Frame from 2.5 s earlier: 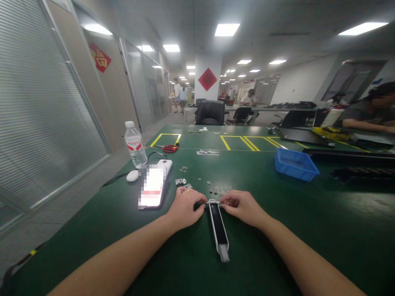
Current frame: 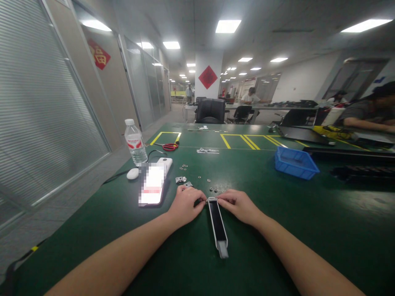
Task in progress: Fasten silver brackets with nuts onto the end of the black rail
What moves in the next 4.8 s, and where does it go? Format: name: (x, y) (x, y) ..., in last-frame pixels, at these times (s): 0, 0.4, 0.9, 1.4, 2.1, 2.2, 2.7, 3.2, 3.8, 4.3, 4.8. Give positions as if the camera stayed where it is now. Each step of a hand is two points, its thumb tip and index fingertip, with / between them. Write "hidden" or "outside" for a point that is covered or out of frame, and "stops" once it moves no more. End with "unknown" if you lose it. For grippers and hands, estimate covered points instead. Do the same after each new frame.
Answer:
small silver nut: (199, 177) (199, 177) hidden hidden hidden hidden hidden hidden (202, 199) stops
left hand: (203, 202)/(205, 203) (196, 197)/(201, 190) (198, 190)/(205, 176) (196, 191)/(205, 184) (198, 201)/(205, 203) (198, 200)/(204, 201) (196, 199)/(203, 197) (192, 194)/(197, 194) (198, 199)/(202, 201) stops

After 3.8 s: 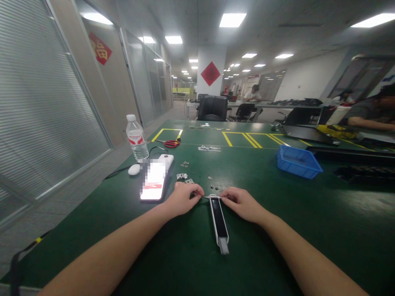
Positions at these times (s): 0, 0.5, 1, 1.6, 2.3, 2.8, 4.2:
small silver nut: (210, 178) (210, 178) (210, 178) (210, 178) (210, 178) (210, 178) (223, 193)
left hand: (199, 196)/(203, 198) (201, 197)/(205, 198) (201, 197)/(205, 198) (204, 199)/(205, 197) (206, 199)/(207, 196) (205, 203)/(208, 193) (206, 200)/(208, 199)
right hand: (223, 199)/(220, 202) (223, 199)/(220, 202) (223, 199)/(220, 202) (223, 199)/(221, 202) (223, 199)/(221, 202) (224, 192)/(220, 189) (225, 196)/(222, 195)

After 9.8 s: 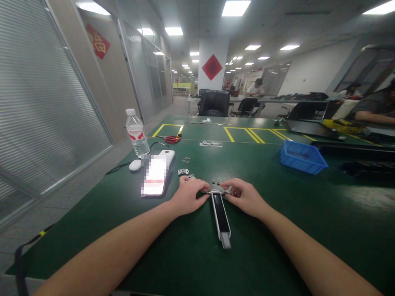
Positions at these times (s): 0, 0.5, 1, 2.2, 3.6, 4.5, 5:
silver metal bracket: (191, 177) (191, 177) (191, 179) (195, 188) (201, 195) stops
left hand: (207, 196)/(210, 192) (188, 183)/(196, 174) (190, 182)/(195, 180) (199, 190)/(201, 184) (208, 203)/(209, 193) (208, 200)/(210, 194) (208, 199)/(211, 193)
right hand: (227, 195)/(220, 188) (227, 195)/(221, 196) (226, 194)/(222, 197) stops

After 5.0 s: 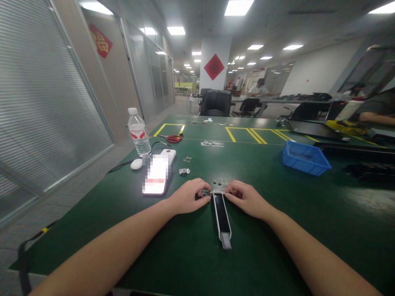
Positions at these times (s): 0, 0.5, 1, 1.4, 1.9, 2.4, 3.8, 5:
silver metal bracket: (185, 171) (187, 172) (190, 174) (192, 177) (224, 194) (226, 193) (233, 194) (231, 196)
left hand: (209, 199)/(212, 193) (195, 182)/(195, 169) (187, 180)/(191, 162) (189, 182)/(194, 166) (215, 202)/(222, 203) (216, 203)/(223, 202) (207, 194)/(207, 195) (207, 194)/(207, 195)
right hand: (225, 194)/(226, 198) (226, 195)/(225, 196) (227, 195)/(224, 193) (227, 194)/(224, 192) (227, 192)/(222, 181) (228, 196)/(225, 186) (231, 196)/(233, 189) (228, 197)/(229, 190)

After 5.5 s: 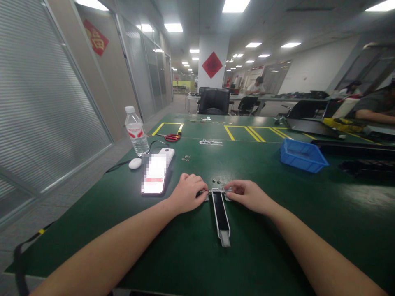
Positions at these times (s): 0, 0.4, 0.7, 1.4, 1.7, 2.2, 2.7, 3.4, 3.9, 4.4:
small silver nut: (219, 182) (219, 182) (219, 182) (219, 182) (222, 181) (228, 187) stops
right hand: (226, 195)/(224, 192) (226, 195)/(223, 193) (225, 196)/(223, 194) (223, 181)/(216, 179) (225, 183)/(221, 183) (233, 190)/(227, 192) (231, 193)/(223, 195) (228, 194)/(225, 189) stops

